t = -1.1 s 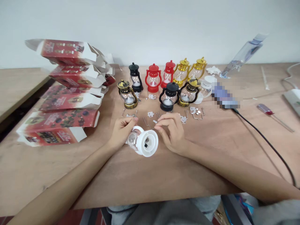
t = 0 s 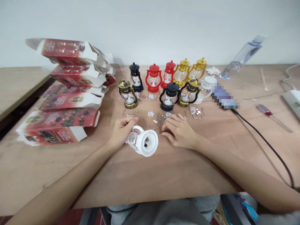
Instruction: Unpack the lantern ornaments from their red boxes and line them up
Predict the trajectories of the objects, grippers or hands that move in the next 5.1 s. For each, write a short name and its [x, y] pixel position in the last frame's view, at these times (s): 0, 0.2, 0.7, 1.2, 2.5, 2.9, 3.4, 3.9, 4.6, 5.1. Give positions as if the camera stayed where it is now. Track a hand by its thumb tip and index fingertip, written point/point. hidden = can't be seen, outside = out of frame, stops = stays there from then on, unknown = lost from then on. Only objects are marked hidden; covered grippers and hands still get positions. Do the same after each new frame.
white lantern ornament: [142, 141] [142, 141] [143, 141] [143, 141] [142, 140] [140, 142] [137, 143] [137, 143] [135, 140] [135, 138]
small white battery cover: [151, 114] [151, 114] [151, 114] [151, 114] [151, 114] [151, 114] [151, 114] [150, 114] [148, 114] [135, 135]
left hand: [139, 119]/[137, 132] [138, 120]/[138, 132] [138, 119]/[137, 133] [139, 119]/[137, 133] [139, 119]/[134, 132] [137, 118]/[134, 131] [138, 118]/[133, 131] [137, 118]/[131, 130] [136, 115]/[128, 128] unknown
right hand: [163, 132]/[164, 132] [162, 132]/[165, 131] [163, 133]/[166, 132] [160, 135]/[166, 136] [143, 140]/[149, 132] [143, 144]/[144, 133] [138, 144]/[142, 135] [141, 129]/[140, 125] [149, 117]/[147, 114] [140, 139]/[137, 134]

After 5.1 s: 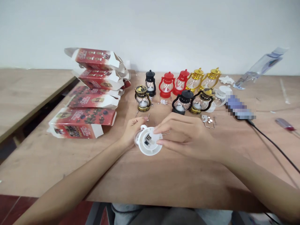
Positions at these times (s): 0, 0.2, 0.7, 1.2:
right hand: [159, 141]/[156, 136] [158, 144]/[157, 148] [155, 144]/[157, 148] [155, 142]/[154, 146]

